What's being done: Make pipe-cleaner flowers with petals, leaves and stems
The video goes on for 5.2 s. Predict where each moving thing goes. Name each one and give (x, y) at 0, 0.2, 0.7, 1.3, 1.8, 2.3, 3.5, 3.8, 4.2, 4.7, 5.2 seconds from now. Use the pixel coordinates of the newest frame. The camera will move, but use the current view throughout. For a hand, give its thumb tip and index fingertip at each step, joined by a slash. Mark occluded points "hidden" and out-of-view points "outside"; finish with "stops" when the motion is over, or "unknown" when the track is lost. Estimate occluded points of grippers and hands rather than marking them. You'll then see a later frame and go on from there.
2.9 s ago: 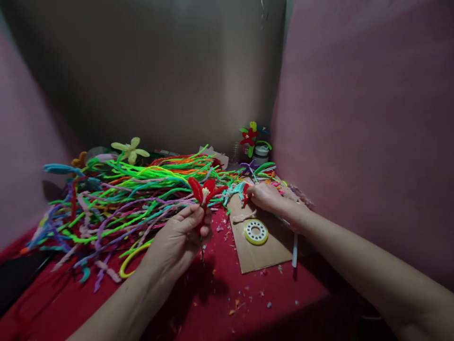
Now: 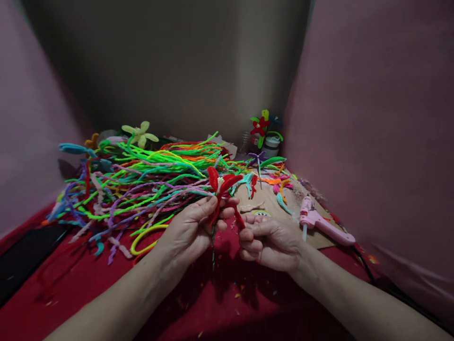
red pipe-cleaner flower with stem: (221, 186) (222, 187) (228, 190) (229, 190) (230, 191) (230, 191) (228, 191) (215, 181) (215, 181) (254, 188) (259, 191)
red pipe-cleaner petal: (236, 213) (239, 218) (236, 221) (239, 220) (240, 221) (239, 221) (255, 210) (246, 211) (245, 214) (291, 204) (299, 211)
left hand: (219, 202)/(224, 198) (220, 204)/(225, 199) (225, 206)/(231, 201) (224, 208)/(232, 203) (225, 208)/(232, 204) (224, 208)/(229, 205) (227, 206)/(221, 214) (216, 195)/(214, 202) (215, 195)/(212, 202) (243, 200)/(239, 207) (247, 202)/(244, 208)
right hand: (246, 231)/(241, 222) (244, 223)/(239, 216) (239, 217)/(236, 215) (244, 220)/(244, 214) (243, 215)/(247, 212) (242, 219)/(249, 213) (258, 211)/(264, 207) (249, 218)/(253, 212) (251, 221)/(250, 215) (294, 208)/(296, 204) (304, 215)/(305, 212)

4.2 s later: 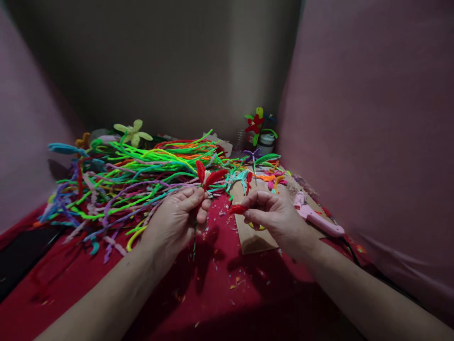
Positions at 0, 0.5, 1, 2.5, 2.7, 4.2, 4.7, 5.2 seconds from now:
red pipe-cleaner flower with stem: (207, 177) (247, 184) (252, 187) (235, 208) (235, 208) hidden hidden hidden
red pipe-cleaner petal: (238, 209) (282, 199) (290, 205) (236, 199) (232, 199) (230, 200) stops
scissors with yellow and orange handles: (135, 238) (135, 238) (135, 238) hidden (154, 244) hidden hidden (196, 227)
left hand: (208, 192)/(206, 198) (237, 196)/(233, 203) (242, 199)/(239, 205) unknown
right hand: (244, 216)/(243, 210) (285, 202)/(287, 198) (295, 209)/(296, 206) (245, 207)/(241, 200) (239, 203)/(237, 199) (238, 198)/(238, 196) (236, 200)/(237, 198) (235, 201)/(234, 198)

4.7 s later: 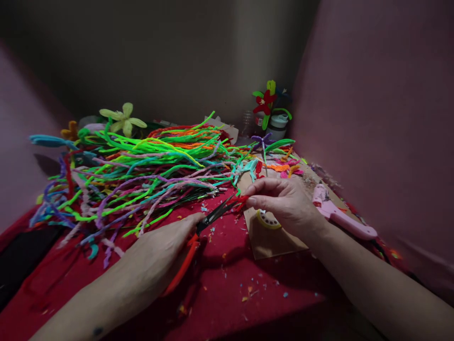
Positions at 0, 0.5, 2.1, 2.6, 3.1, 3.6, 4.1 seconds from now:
right hand: (247, 201)/(248, 198) (246, 204)/(244, 199) (246, 207)/(246, 203) (248, 205)/(248, 201) (247, 210)/(247, 206) (245, 211)/(244, 208) (245, 214)/(245, 211)

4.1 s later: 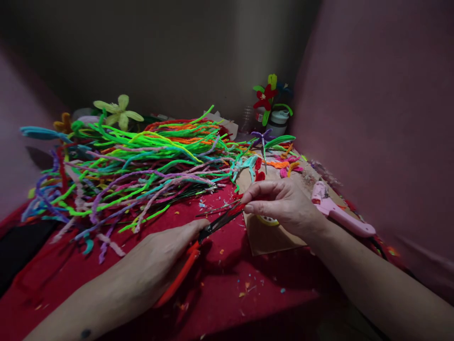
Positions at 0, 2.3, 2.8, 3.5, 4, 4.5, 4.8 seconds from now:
red pipe-cleaner flower with stem: hidden (280, 190) (280, 190) (280, 190) (280, 190) (260, 183) (259, 183)
red pipe-cleaner petal: (239, 204) (243, 202) (250, 208) (273, 202) (288, 185) (292, 182) (294, 182)
scissors with yellow and orange handles: hidden (167, 216) (173, 224) (191, 246) stops
right hand: (244, 210)/(243, 207) (249, 210)/(250, 206) (260, 220)/(261, 213) (279, 211)/(267, 212) (293, 195)/(285, 199) (296, 191)/(289, 192) (297, 192)/(292, 192)

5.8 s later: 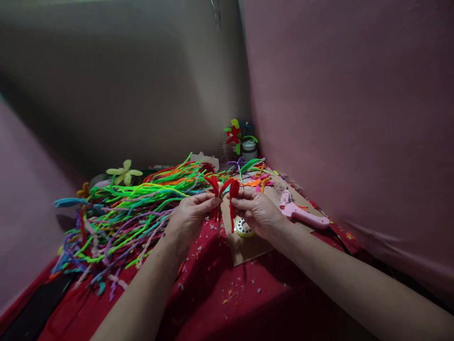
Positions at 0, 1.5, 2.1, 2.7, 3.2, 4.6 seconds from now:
red pipe-cleaner flower with stem: (216, 187) (232, 198) (235, 201) (238, 202) (179, 184) (183, 198)
red pipe-cleaner petal: (234, 189) (243, 195) hidden hidden hidden hidden
red pipe-cleaner petal: (236, 189) (236, 189) (236, 189) (236, 189) (236, 189) (222, 208)
left hand: (222, 201)/(221, 202) (236, 217)/(233, 215) (236, 216)/(239, 220) (235, 214)/(238, 221) (190, 200)/(190, 207) (192, 205)/(191, 209)
right hand: (231, 202)/(231, 199) (235, 208)/(228, 207) (236, 214)/(234, 217) (238, 215)/(238, 213) (224, 185)/(216, 172) (230, 210)/(228, 209)

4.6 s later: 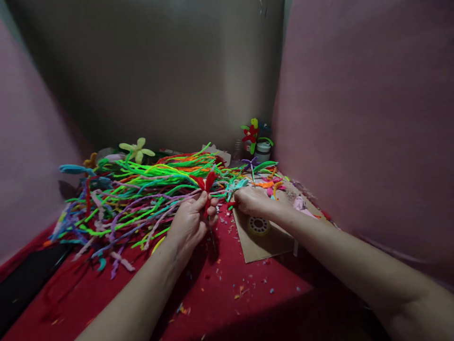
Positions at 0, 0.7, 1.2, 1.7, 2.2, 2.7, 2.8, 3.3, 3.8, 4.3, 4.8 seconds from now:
red pipe-cleaner flower with stem: (206, 184) (202, 179) (207, 178) (220, 184) (226, 187) (229, 188) (229, 188) (231, 190) (230, 191) (231, 190) (235, 198)
red pipe-cleaner petal: (233, 203) (227, 201) (228, 196) (239, 204) (237, 196) (238, 200) (238, 199) (237, 207) (225, 210) (224, 207) (223, 218)
left hand: (213, 193)/(210, 197) (208, 190)/(212, 190) (217, 189)/(219, 186) (219, 198)/(220, 204) (227, 200)/(227, 206) (230, 203)/(229, 207) (231, 204)/(229, 208) (232, 208)/(231, 208) (232, 206)/(230, 205) (234, 206)/(230, 209) (239, 213)/(235, 211)
right hand: (241, 206)/(239, 205) (230, 207)/(232, 216) (231, 204)/(234, 211) (234, 207)/(230, 208) (228, 198)/(234, 202) (233, 200)/(239, 202) (233, 201)/(240, 202) (237, 203)/(239, 206) (247, 197)/(244, 195) (254, 194)/(247, 185) (244, 189)/(243, 184)

